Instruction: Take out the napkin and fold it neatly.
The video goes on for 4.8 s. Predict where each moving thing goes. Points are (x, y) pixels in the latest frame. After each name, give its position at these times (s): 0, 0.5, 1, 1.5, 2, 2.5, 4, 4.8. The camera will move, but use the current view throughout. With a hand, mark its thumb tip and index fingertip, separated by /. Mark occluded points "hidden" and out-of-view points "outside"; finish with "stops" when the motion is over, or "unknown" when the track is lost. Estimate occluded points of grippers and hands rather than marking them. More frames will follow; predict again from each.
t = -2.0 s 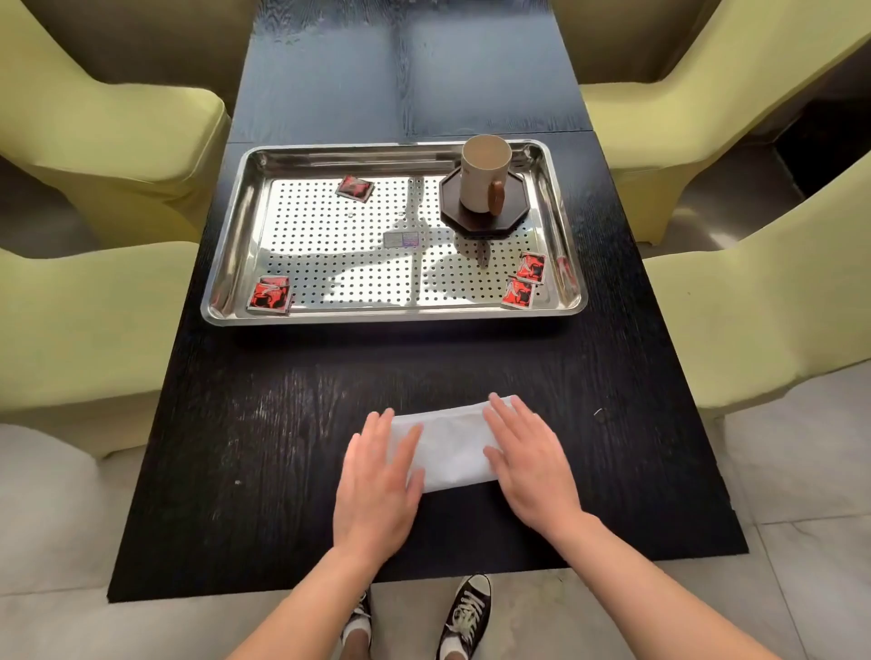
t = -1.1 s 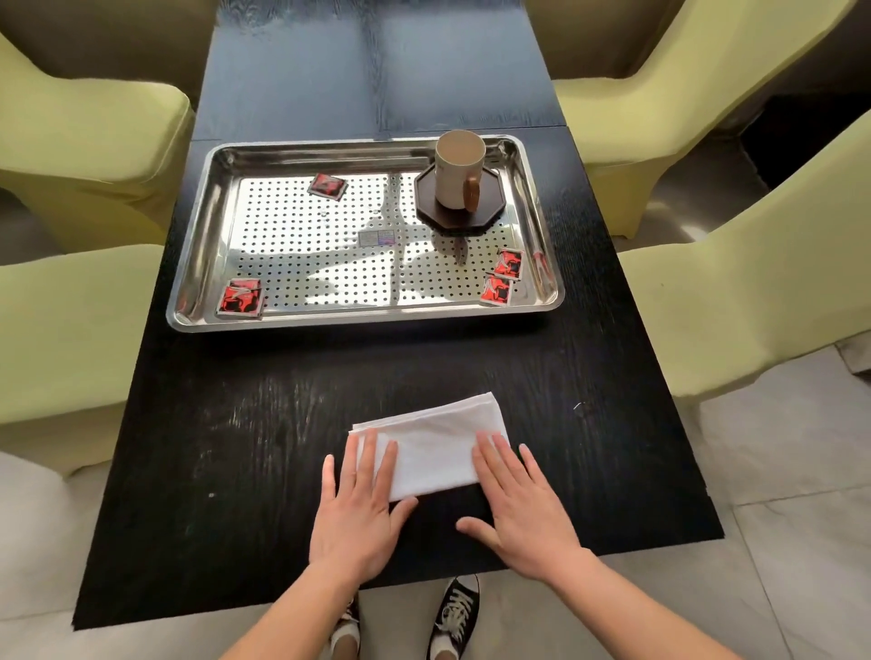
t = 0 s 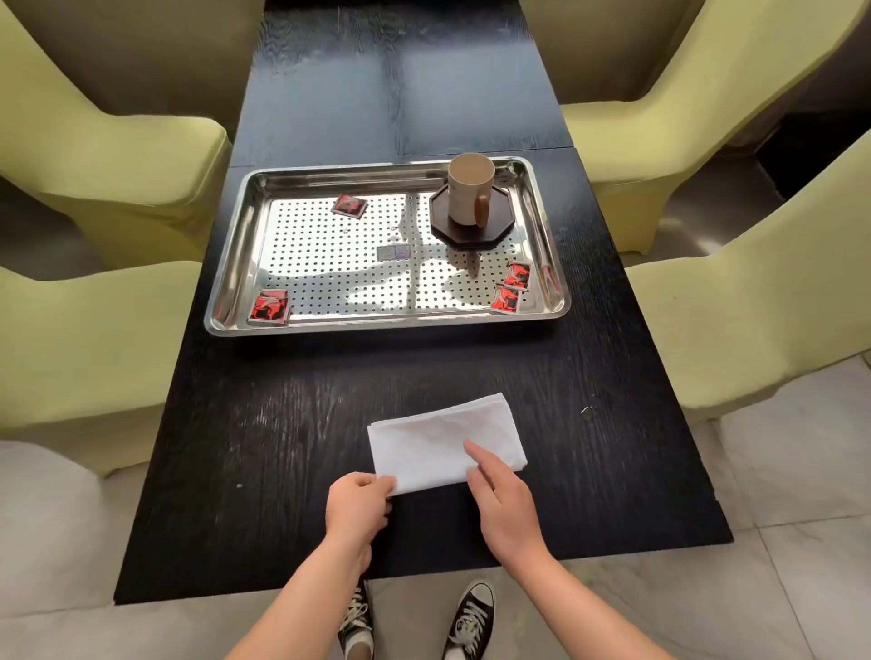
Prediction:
white cloth napkin: (445, 445) (451, 441) (474, 423) (483, 429) (476, 432) (486, 434) (485, 446) (328, 347)
left hand: (389, 483)/(389, 491) (399, 474)/(398, 480) (467, 447)/(459, 453) (505, 507)/(520, 458) (516, 537)/(506, 464) (489, 474)/(486, 428) (461, 471)/(455, 442) (301, 374)/(303, 363)
right hand: (471, 470)/(464, 444) (433, 447)/(438, 416) (491, 409)/(461, 426) (505, 428)/(506, 422) (489, 435)/(476, 401) (513, 475)/(508, 437) (511, 411)/(505, 413) (360, 374)/(370, 359)

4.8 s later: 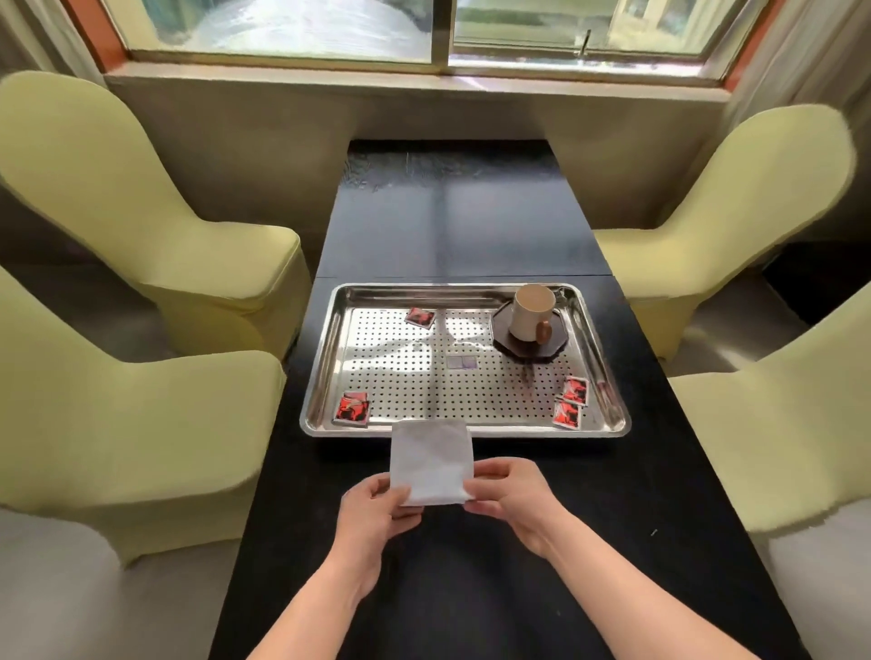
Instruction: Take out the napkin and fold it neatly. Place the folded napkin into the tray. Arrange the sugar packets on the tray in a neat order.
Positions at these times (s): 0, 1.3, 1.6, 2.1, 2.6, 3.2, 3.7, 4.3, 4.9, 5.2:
white cloth napkin: (431, 461) (370, 313) stops
red sugar packet: (574, 389) (574, 389) (574, 389) (574, 389) (574, 389) (574, 389) (574, 389) (569, 389) (500, 389) (469, 396)
red sugar packet: (566, 414) (566, 414) (566, 414) (566, 414) (566, 414) (566, 414) (566, 414) (554, 407) (493, 421) (490, 418)
stack of red sugar packets: (352, 407) (352, 407) (352, 407) (352, 407) (352, 407) (352, 407) (365, 406) (369, 412) (394, 412) (410, 408)
left hand: (404, 485)/(405, 474) (348, 325)/(344, 316) (356, 324)/(352, 319) (373, 342)/(372, 328) (381, 348)/(379, 322) (362, 352)/(353, 330) (373, 401)/(368, 387) (383, 420)/(373, 402) (392, 420)/(390, 395) (414, 417)/(409, 396)
right hand: (461, 489)/(464, 473) (393, 328)/(393, 319) (393, 331)/(392, 324) (390, 325)/(388, 327) (390, 325)/(385, 307) (419, 340)/(412, 329) (436, 381)/(431, 363) (536, 415)/(536, 407) (505, 403)/(506, 385) (472, 410)/(468, 396)

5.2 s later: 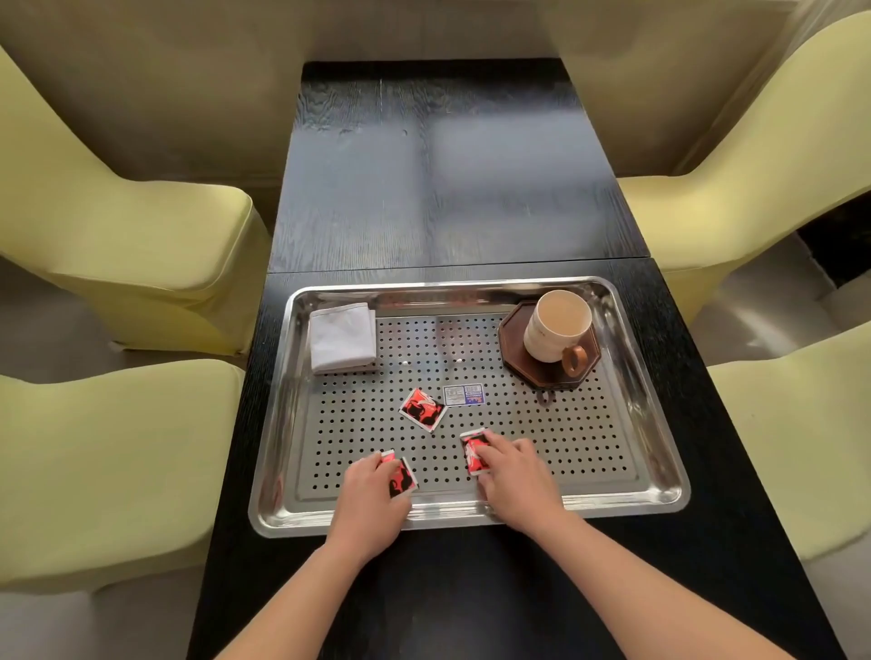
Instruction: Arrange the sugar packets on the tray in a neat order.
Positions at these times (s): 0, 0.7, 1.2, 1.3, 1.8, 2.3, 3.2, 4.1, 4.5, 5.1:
red sugar packet: (476, 452) (459, 460) (446, 467) stops
red sugar packet: (504, 477) (495, 472) (490, 468) (500, 476) (475, 477) (464, 480) stops
left hand: (405, 491)/(397, 454) (395, 497)/(399, 462) (389, 498)/(386, 460) (385, 499)/(380, 461) (396, 492)/(395, 453) (390, 473)/(386, 437) (367, 468)/(369, 431) (328, 363)/(329, 368) (338, 352)/(310, 353) (366, 382)/(345, 349)
right hand: (481, 470)/(474, 445) (444, 448)/(436, 410) (485, 472)/(483, 443) (505, 474)/(511, 453) (485, 474)/(489, 464) (452, 431)/(440, 407) (454, 423)/(444, 413) (371, 343)/(372, 350) (362, 353)/(366, 363) (375, 337)/(375, 340)

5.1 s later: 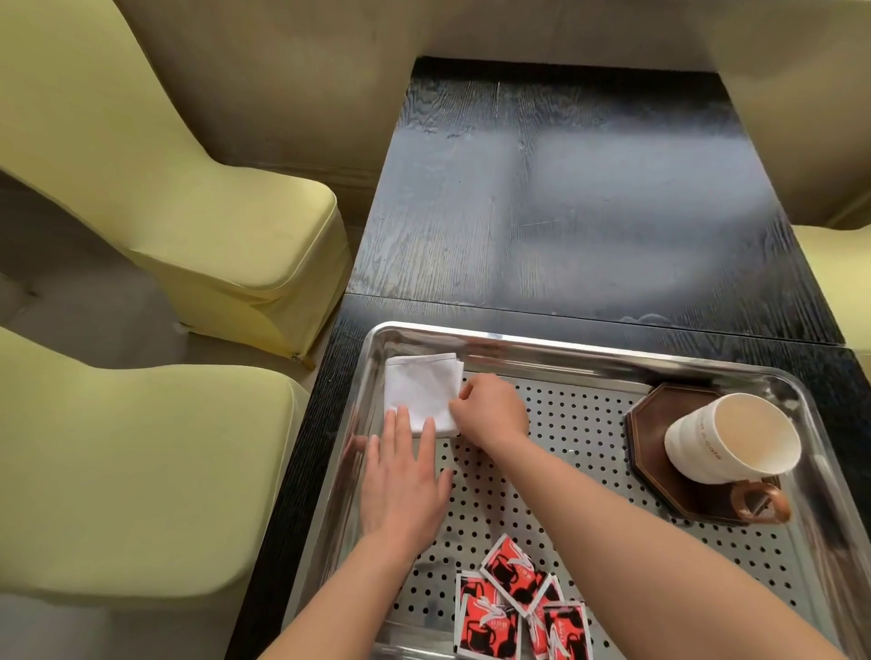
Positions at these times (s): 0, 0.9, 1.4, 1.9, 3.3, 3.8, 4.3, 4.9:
cream mug with brown handle: (731, 440) (731, 440) (731, 440) (731, 440) (731, 440) (731, 440) (731, 440) (714, 435)
left hand: (448, 460)/(427, 410) (444, 458)/(423, 411) (446, 463)/(407, 404) (445, 463)/(414, 410) (455, 474)/(446, 418) (583, 516)/(563, 477) (671, 481)/(648, 482) (677, 486)/(698, 469)
right hand: (464, 399)/(463, 402) (452, 366)/(461, 368) (407, 398)/(390, 366) (424, 400)/(422, 368) (510, 448)/(505, 442) (737, 532)/(725, 518) (796, 522)/(787, 484) (765, 517)/(789, 484)

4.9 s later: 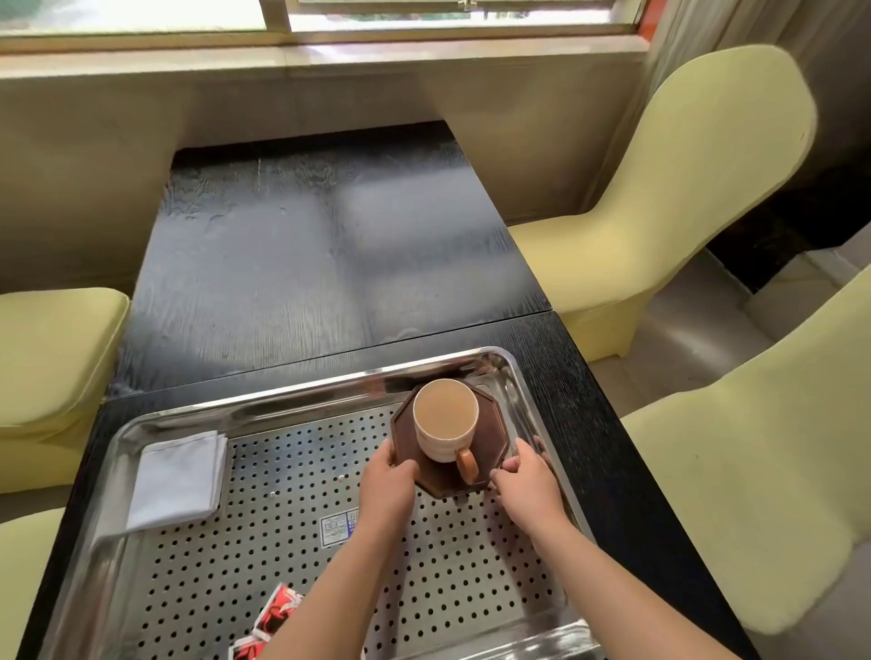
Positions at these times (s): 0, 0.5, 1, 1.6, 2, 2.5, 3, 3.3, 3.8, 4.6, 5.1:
red sugar packet: (280, 612) (280, 612) (280, 612) (280, 612) (280, 612) (280, 612) (280, 612) (280, 612) (280, 612) (275, 588) (395, 624)
red sugar packet: (349, 651) (349, 651) (349, 651) (349, 651) (349, 651) (349, 651) (349, 651) (342, 657) outside outside outside
stack of red sugar packets: (248, 649) (248, 649) (248, 649) (248, 649) (248, 649) (248, 649) outside outside outside stops
cream mug with brown handle: (445, 419) (457, 417) (458, 416) (460, 413) stops
left hand: (412, 476)/(426, 454) (424, 482)/(438, 456) (434, 488)/(442, 455) (438, 488)/(444, 451) (435, 490)/(442, 452) (397, 501)/(385, 450) (257, 657)/(263, 606) outside/(252, 638) outside/(258, 644) outside/(242, 629) outside/(245, 630)
right hand: (496, 472)/(516, 437) (506, 473)/(518, 441) (482, 488)/(491, 450) (474, 443)/(488, 473) (467, 445)/(489, 469) (477, 478)/(498, 479) (381, 590)/(385, 581) outside/(354, 585) (335, 650)/(335, 618) (272, 603)/(290, 565) (386, 614)/(393, 584)

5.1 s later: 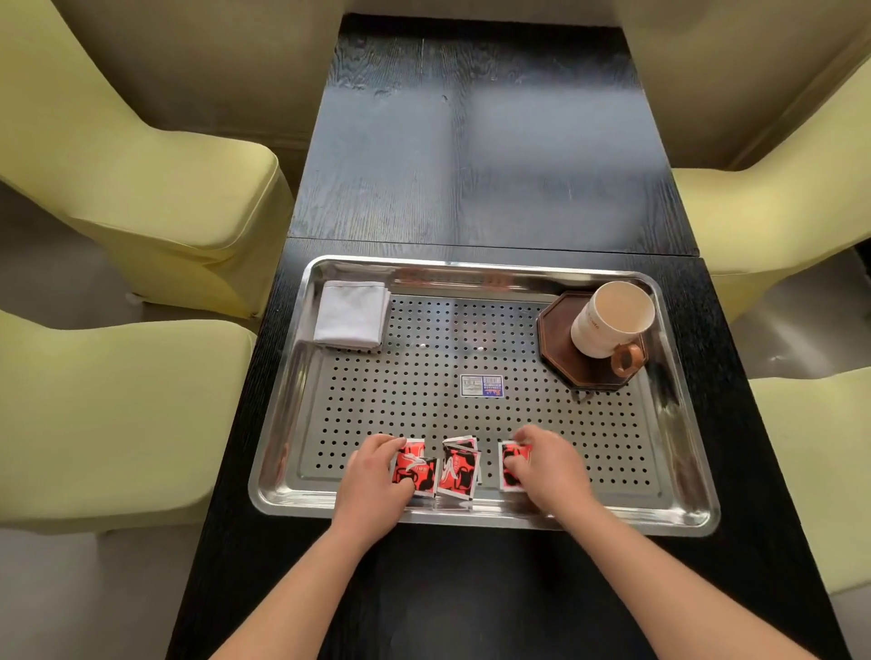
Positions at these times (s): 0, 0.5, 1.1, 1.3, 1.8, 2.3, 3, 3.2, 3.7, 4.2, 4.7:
red sugar packet: (514, 465) hidden hidden hidden hidden hidden hidden hidden hidden (499, 477) (494, 475)
left hand: (407, 475)/(403, 432) (427, 485)/(422, 444) (398, 458)/(383, 432) (396, 452)/(378, 433) (420, 462)/(419, 431) (399, 452)/(395, 432) (411, 464)/(405, 423) (413, 466)/(411, 424) (412, 467)/(421, 433) (435, 472)/(422, 433) (440, 468)/(424, 434)
right hand: (508, 456)/(514, 439) (445, 460)/(449, 430) (454, 458)/(455, 430) (454, 461)/(457, 431) (450, 463)/(451, 440) (455, 461)/(466, 445) (445, 471)/(458, 441) (442, 472)/(452, 445) (452, 451)/(440, 435) (495, 476)/(506, 451) (488, 471)/(500, 444)

